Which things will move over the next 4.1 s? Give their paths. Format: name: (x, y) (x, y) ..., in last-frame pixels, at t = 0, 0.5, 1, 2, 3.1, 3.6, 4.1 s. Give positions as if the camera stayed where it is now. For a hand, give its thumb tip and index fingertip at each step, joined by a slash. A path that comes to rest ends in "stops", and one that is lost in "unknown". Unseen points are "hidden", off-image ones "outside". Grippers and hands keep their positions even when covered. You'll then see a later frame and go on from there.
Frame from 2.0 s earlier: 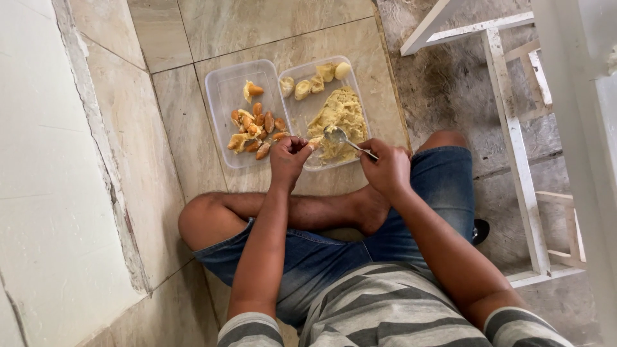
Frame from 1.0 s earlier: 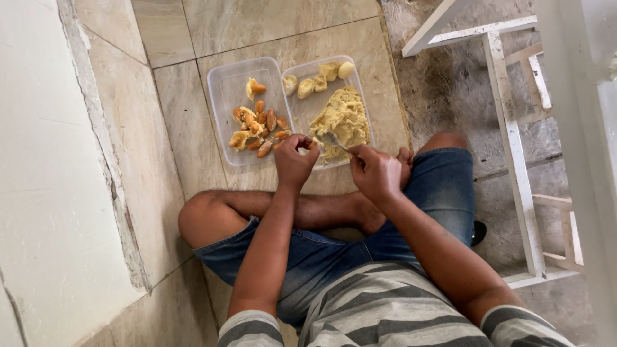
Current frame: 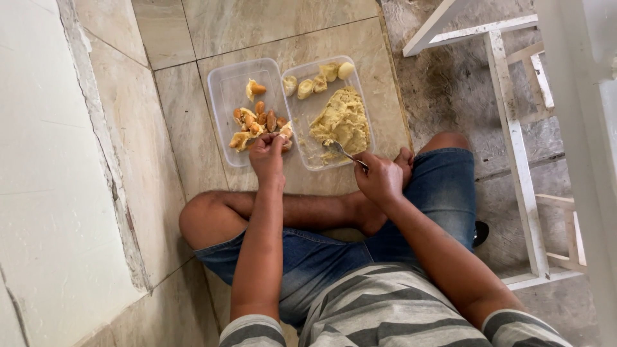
metal spoon: (348, 156) (348, 155) (338, 143) (341, 140) (340, 145) (355, 147) (340, 148)
durian seed with pale pulp: (286, 130) (267, 130) hidden hidden hidden hidden hidden
left hand: (281, 137)/(279, 136) (264, 135)/(255, 131) (289, 133)/(282, 123) (293, 133)/(287, 124) (297, 134)/(292, 126) stops
right hand: (356, 164)/(356, 159) (356, 163)/(355, 155) (349, 152)/(344, 151) (352, 143)/(349, 141) (349, 149)/(347, 148) (367, 148)/(364, 147) (353, 154)/(349, 152)

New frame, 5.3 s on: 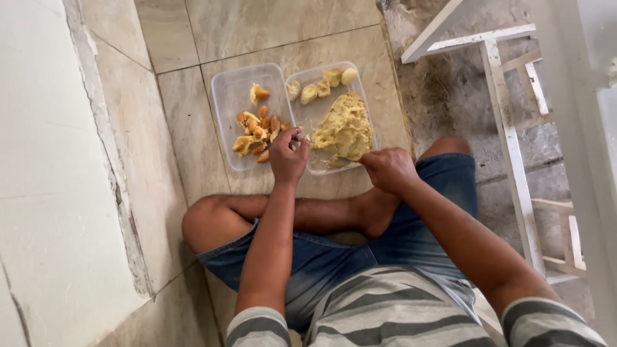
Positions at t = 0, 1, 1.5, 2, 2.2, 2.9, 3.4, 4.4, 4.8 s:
metal spoon: (353, 162) (343, 142) (323, 149) (310, 115) (314, 136) (333, 128) (352, 147) (342, 147) (351, 149)
mound of yellow durian pulp: (344, 127) (344, 121) (344, 122) (353, 116) (347, 115) (341, 123) stops
left hand: (306, 139)/(300, 130) (305, 138)/(300, 129) (301, 136)/(297, 129) stops
right hand: (366, 163)/(364, 163) (351, 145)/(349, 142) (338, 157)/(337, 158) (323, 122)/(320, 119) (332, 143)/(330, 142) (340, 133)/(339, 132) (362, 150)/(361, 150) (357, 160)/(353, 157) (362, 156)/(361, 156)

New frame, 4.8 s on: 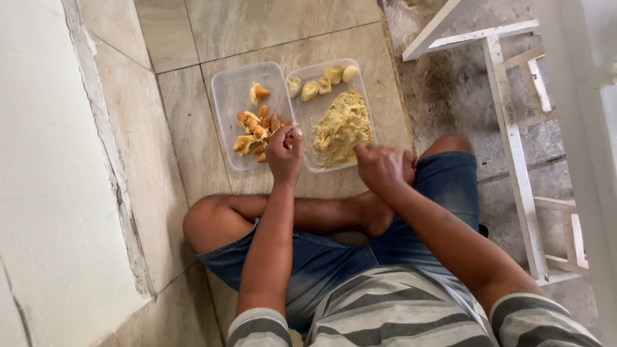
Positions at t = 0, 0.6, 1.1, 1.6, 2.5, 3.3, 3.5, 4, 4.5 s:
metal spoon: (351, 147) (351, 150) (338, 148) (350, 143) (350, 121) (344, 145) (345, 154) (345, 161) (363, 157)
right hand: (362, 155)/(360, 155) (359, 156)/(358, 155) (355, 158)/(352, 158) (358, 148)/(359, 149) (365, 137)/(363, 136) (354, 152)/(354, 151) (355, 157)/(357, 156) (356, 165)/(356, 165) (372, 160)/(375, 158)

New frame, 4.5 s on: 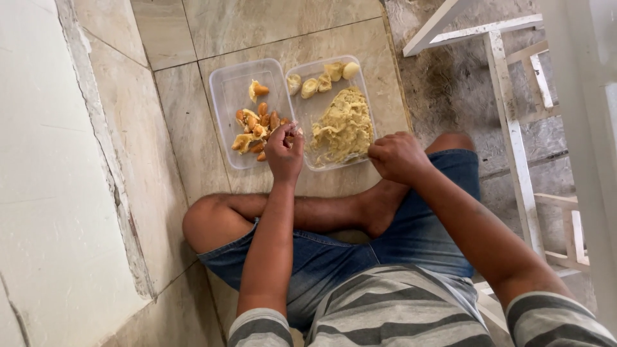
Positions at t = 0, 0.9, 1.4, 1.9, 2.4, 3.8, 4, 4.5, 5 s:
metal spoon: (363, 156) (347, 162) (350, 148) (349, 125) (333, 122) (334, 122) (331, 125) (343, 86) (325, 99)
oval yellow durian piece: (309, 88) (309, 88) (309, 88) (309, 88) (309, 88) (309, 88) (309, 88) (309, 88) (306, 109)
right hand: (373, 158)/(375, 157) (357, 167)/(362, 166) (359, 155)/(364, 159) (358, 132)/(359, 130) (346, 127)/(342, 127) (348, 131)/(347, 131) (346, 134)/(343, 134) (358, 98)/(354, 94) (340, 102)/(335, 100)

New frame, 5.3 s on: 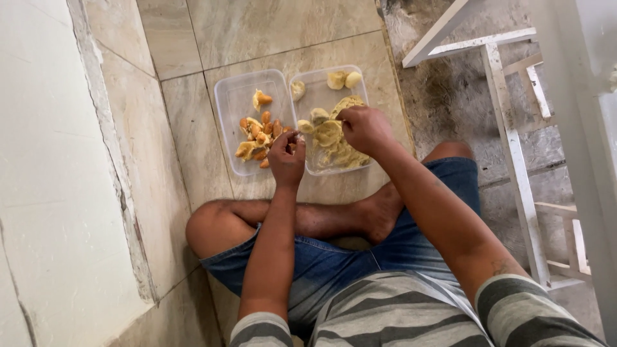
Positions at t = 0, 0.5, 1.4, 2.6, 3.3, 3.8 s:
metal spoon: (330, 118) (342, 124) (341, 146) (339, 131) (344, 137) (345, 156)
oval yellow durian piece: (306, 126) (306, 128) (306, 128) (306, 128) (313, 144) (318, 155)
mound of yellow durian pulp: (339, 139) (339, 134) (345, 128) (347, 121) (346, 125) (350, 126)
right hand: (345, 122)/(339, 119) (356, 128)/(352, 130) (353, 157)/(351, 153) (347, 138)/(342, 133) (355, 146)/(351, 141) (357, 165)/(354, 159)

